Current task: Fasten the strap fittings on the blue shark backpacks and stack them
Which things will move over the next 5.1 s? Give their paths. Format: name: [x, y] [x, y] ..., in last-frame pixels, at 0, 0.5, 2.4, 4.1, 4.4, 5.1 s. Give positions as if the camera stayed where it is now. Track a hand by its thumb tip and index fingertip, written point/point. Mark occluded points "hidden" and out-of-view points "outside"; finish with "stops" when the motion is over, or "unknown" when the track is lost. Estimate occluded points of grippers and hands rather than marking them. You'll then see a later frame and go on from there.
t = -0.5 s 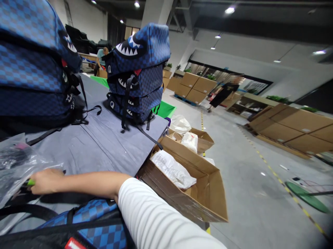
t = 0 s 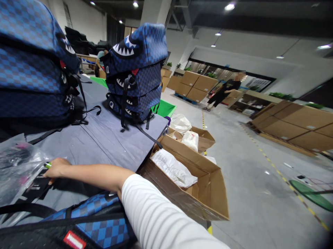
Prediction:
green pen-shaped tool: [48, 165] [96, 152] hidden hidden hidden [163, 183]
blue checkered shark backpack: hidden outside outside [135, 174] [135, 160] [135, 145]
black card tag: [36, 185] [71, 160] hidden hidden hidden hidden
right hand: [31, 179]/[51, 174] [76, 158]/[76, 160] unknown

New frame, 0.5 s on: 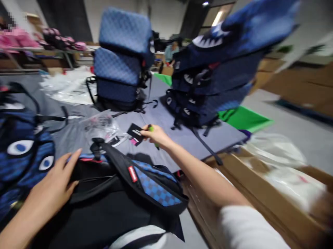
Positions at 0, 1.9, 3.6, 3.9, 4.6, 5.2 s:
green pen-shaped tool: [152, 133] [66, 214] hidden hidden [209, 197] [200, 164]
blue checkered shark backpack: [114, 197] [104, 199] [179, 169] [180, 158] [181, 145] [165, 149]
blue checkered shark backpack: [234, 35] [234, 35] [234, 35] [234, 35] [234, 35] [178, 74]
right hand: [138, 132]/[138, 134] [70, 207]/[74, 212] unknown

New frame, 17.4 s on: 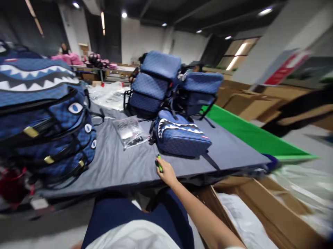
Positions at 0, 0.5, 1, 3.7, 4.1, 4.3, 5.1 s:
green pen-shaped tool: [160, 165] [162, 166] [164, 168] [157, 155] [135, 168] [154, 167] [165, 183]
blue checkered shark backpack: [39, 90] [39, 90] [39, 90] [133, 161] [133, 162] [135, 160] [142, 166]
clear plastic bag of tags: [130, 131] [130, 131] [131, 127] [131, 119] stops
right hand: [159, 168]/[155, 159] [159, 169]/[158, 161] [162, 171]/[160, 161] [153, 160]/[152, 151] [136, 179]/[131, 166] [149, 177]/[148, 165] [158, 183]/[160, 175]

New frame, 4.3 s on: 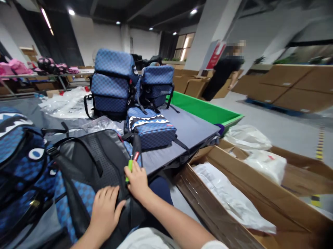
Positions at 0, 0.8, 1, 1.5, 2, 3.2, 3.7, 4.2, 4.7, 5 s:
green pen-shaped tool: [129, 169] [142, 182] [142, 184] [142, 188] [127, 182] [130, 159] [127, 158] stops
blue checkered shark backpack: [94, 176] [100, 183] [100, 179] [96, 180] [96, 182] [83, 181] stops
left hand: [121, 201]/[119, 190] [131, 152]/[126, 147] [134, 157]/[126, 155] [124, 160]/[119, 155] [110, 146]/[104, 142] [116, 165]/[114, 164] stops
right hand: [126, 182]/[122, 170] [136, 185]/[135, 176] [136, 189]/[135, 180] [131, 194]/[134, 181] [123, 182]/[121, 172] [121, 157]/[124, 161] stops

